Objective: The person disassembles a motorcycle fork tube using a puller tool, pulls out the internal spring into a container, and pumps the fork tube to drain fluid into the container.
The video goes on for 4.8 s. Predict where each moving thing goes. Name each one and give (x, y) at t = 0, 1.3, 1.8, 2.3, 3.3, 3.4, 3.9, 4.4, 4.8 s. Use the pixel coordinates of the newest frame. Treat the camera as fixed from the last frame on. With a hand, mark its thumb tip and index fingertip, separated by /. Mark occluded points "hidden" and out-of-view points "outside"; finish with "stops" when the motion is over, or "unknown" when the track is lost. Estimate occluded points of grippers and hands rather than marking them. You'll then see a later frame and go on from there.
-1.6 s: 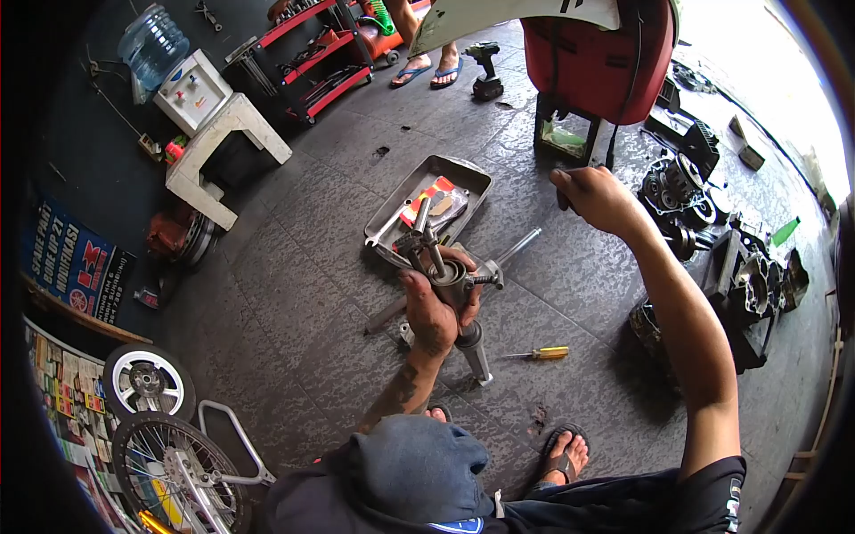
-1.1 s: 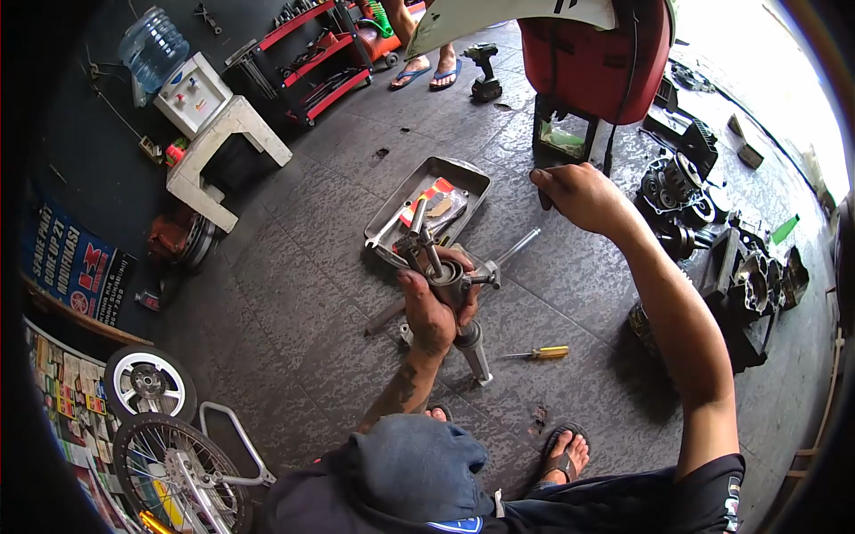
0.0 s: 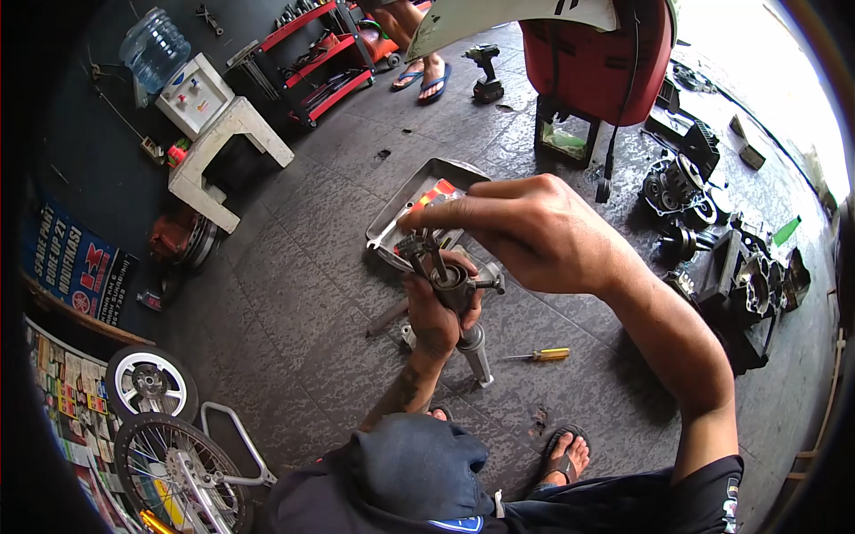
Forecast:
metal T-handle puller tool: (440, 266) (437, 269) (434, 270) (438, 272) (464, 290) (468, 293) (469, 291) (460, 290) (449, 291)
left hand: (393, 275)/(467, 264) (384, 275)/(461, 265) (384, 281)/(458, 267) (383, 277)/(456, 263) (407, 260)/(457, 271) (457, 267)/(446, 263) (386, 261)/(444, 249) (399, 259)/(446, 258) (401, 258)/(453, 256)
right hand: (463, 254)/(410, 212) (468, 246)/(427, 217) (484, 251)/(434, 223) (544, 182)/(537, 178) (491, 297)/(495, 282) (490, 297)/(498, 284) (492, 295)/(497, 280) (486, 294)/(494, 280) (486, 294)/(490, 281)

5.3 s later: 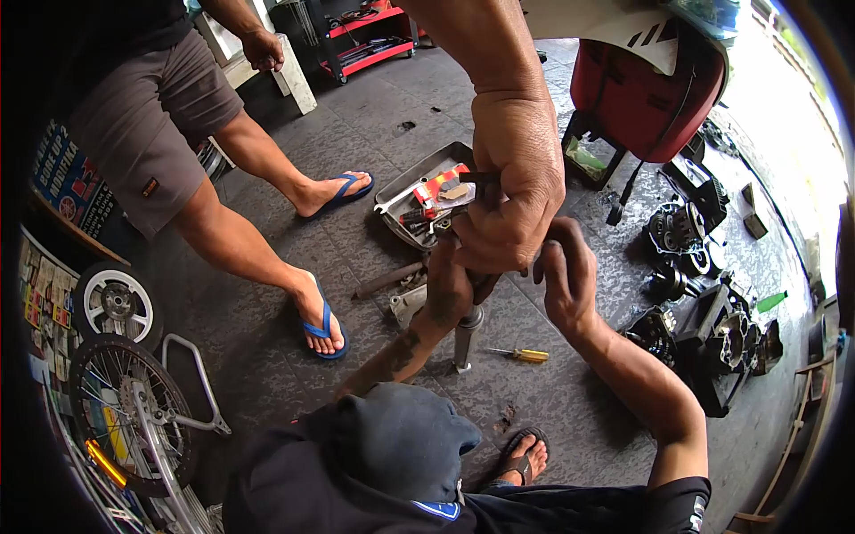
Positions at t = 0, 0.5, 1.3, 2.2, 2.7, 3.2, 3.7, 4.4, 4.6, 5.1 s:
silver motorcycle fork tube: (469, 318) (468, 315) (476, 315) (480, 312) (483, 287) (476, 284) (495, 284) (500, 312) (475, 349) (412, 345)
metal T-handle puller tool: (468, 234) (470, 238) (478, 244) (480, 243) (489, 209) (478, 193) (512, 240) (531, 310) (519, 365) (569, 436)
left hand: (444, 221)/(490, 222) (426, 226)/(479, 232) (438, 231)/(496, 243) (442, 233)/(499, 250) (449, 188)/(499, 209) (453, 189)/(479, 190) (500, 261)/(509, 246) (504, 324)/(516, 282) (465, 340)/(506, 344) (491, 433)/(501, 429)
right hand: (545, 241)/(536, 233) (543, 275)/(548, 248) (509, 291)/(519, 256) (528, 268)/(528, 271) (534, 243)/(533, 229) (521, 223)/(513, 201) (511, 211)/(543, 245) (537, 315)/(546, 306) (518, 393)/(520, 394) (541, 451)/(539, 449)

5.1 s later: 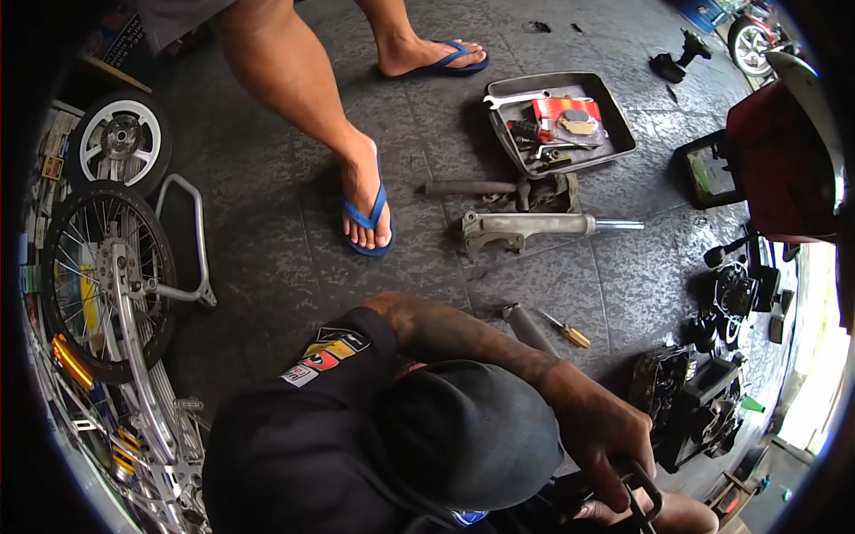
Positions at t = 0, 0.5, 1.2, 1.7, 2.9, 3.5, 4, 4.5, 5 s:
silver motorcycle fork tube: (537, 344) (539, 351) (643, 326) (661, 349) (675, 369) (674, 368) (661, 339) (691, 357) (684, 389)
metal T-handle puller tool: (635, 497) (633, 514) (673, 236) (657, 245) (659, 270) (653, 268) (671, 239) (675, 201) (485, 112)
left hand: (613, 507)/(607, 490) (605, 511)/(598, 497) (709, 248)/(694, 272) (708, 263)/(686, 276) (704, 341)/(688, 298) (694, 344)/(689, 297) (741, 327)/(722, 283) (744, 249)/(743, 260) (509, 110)/(515, 118)
right hand: (582, 477)/(577, 470) (607, 481)/(606, 472) (723, 318)/(669, 349) (690, 351)/(705, 339) (705, 356)/(708, 338) (664, 363)/(711, 331) (602, 334)/(635, 297) (705, 329)/(689, 306) (702, 383)/(668, 380)

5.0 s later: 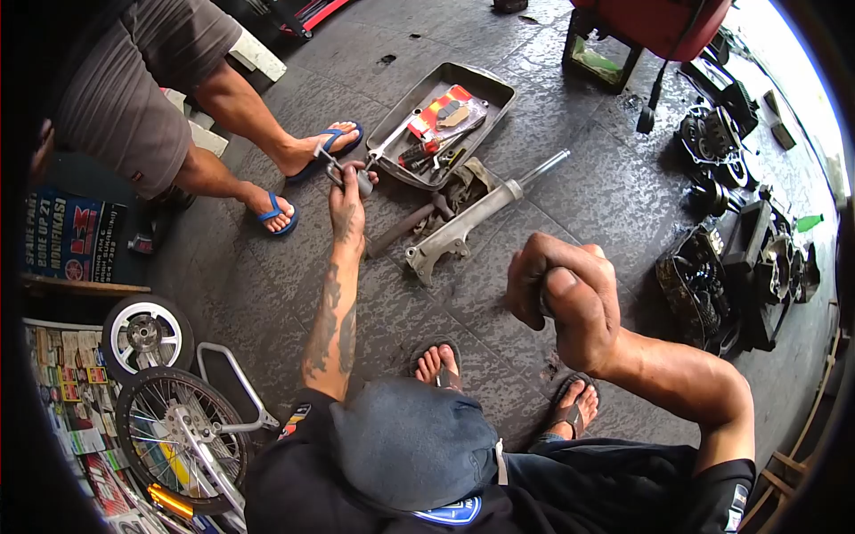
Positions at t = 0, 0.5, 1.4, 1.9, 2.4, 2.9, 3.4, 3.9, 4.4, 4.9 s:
silver motorcycle fork tube: (550, 294) (509, 257) (551, 227) (523, 253) (497, 257) (523, 280) (489, 254) (483, 223) (496, 273) (533, 311)
metal T-handle puller tool: (350, 175) (368, 179) (405, 196) (395, 205) stops
left hand: (348, 166)/(362, 166) (369, 176)/(376, 176) (414, 195)/(406, 169) (508, 231)/(551, 180) (484, 215)/(530, 180) (489, 214)/(511, 234) (517, 219)/(538, 242) (480, 201)/(499, 228) (533, 204)/(536, 237) (549, 200)/(540, 230)
right hand: (555, 273)/(533, 294) (567, 198)/(534, 247) (586, 195)/(551, 234) (528, 239)/(516, 240) (490, 240)/(497, 239) (582, 259)/(579, 230) (487, 240)/(478, 220) (489, 219)/(490, 206) (548, 195)/(509, 149) (589, 263)/(573, 209)

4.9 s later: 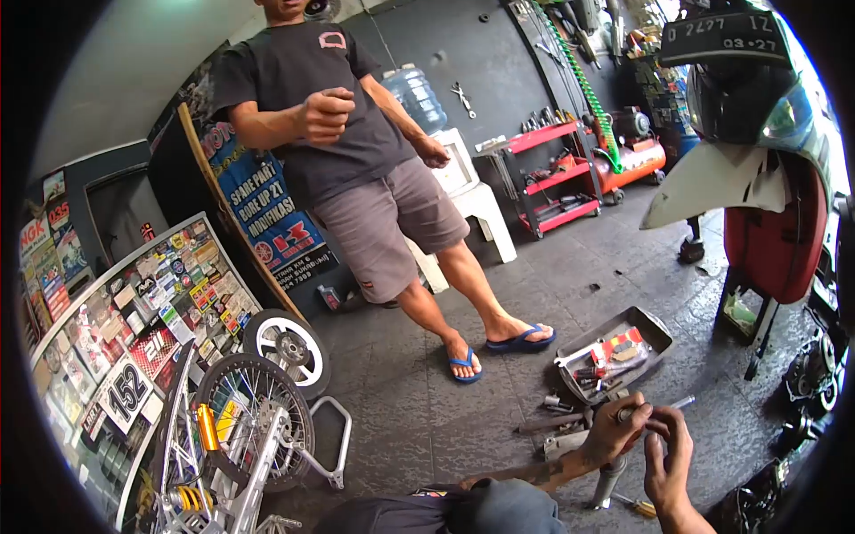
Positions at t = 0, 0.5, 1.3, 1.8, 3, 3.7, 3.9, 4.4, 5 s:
silver motorcycle fork tube: (615, 461) (616, 455) (617, 456) (606, 466) (609, 452) (595, 447) (600, 447) (618, 443) (597, 446)
left hand: (644, 405)/(635, 420) (646, 415)/(624, 432) (641, 418)/(625, 430) (624, 435)/(609, 443) (647, 434)/(640, 420) (598, 462)/(600, 437) (605, 459)/(608, 434) (650, 439)/(648, 417) (626, 449)/(609, 456)
right hand: (650, 436)/(653, 411) (592, 468)/(602, 453) (592, 465)/(604, 457) (580, 475)/(591, 462) (582, 433)/(612, 432) (575, 429)/(603, 441) (580, 426)/(609, 442) (598, 410)/(612, 421) (673, 445)/(676, 439)

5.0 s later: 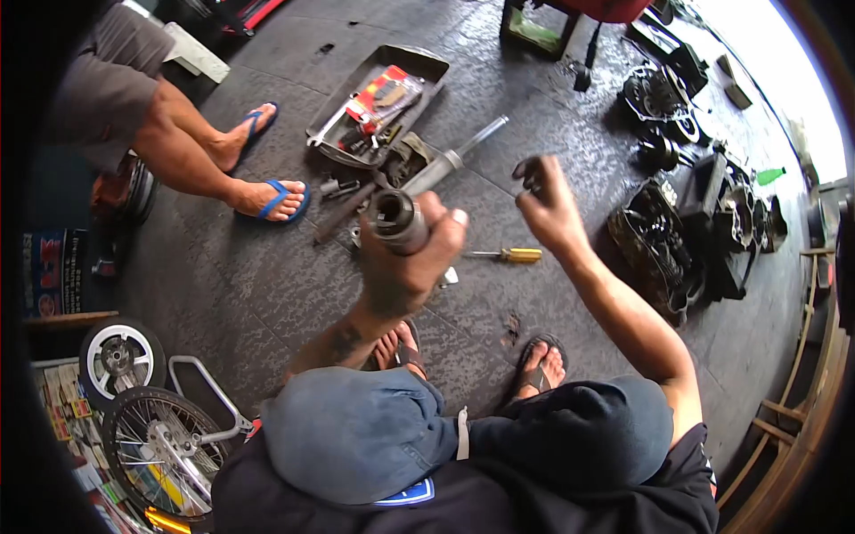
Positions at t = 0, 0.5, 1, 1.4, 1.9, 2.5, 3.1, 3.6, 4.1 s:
silver motorcycle fork tube: (409, 238) (385, 229) (392, 202) (495, 158) hidden hidden hidden hidden (829, 236)
small round metal fork cap: (530, 175) (497, 212) (493, 222) (503, 224) (503, 224) (503, 224) (503, 224) (503, 224) hidden
left hand: (463, 222)/(441, 245) (428, 208)/(405, 236) (421, 183)/(399, 208) (499, 147)/(460, 168) unknown
right hand: (524, 182)/(525, 174) (490, 221)/(501, 214) (494, 234)/(490, 198) (552, 251)/(552, 236) (739, 459)/(793, 359) unknown

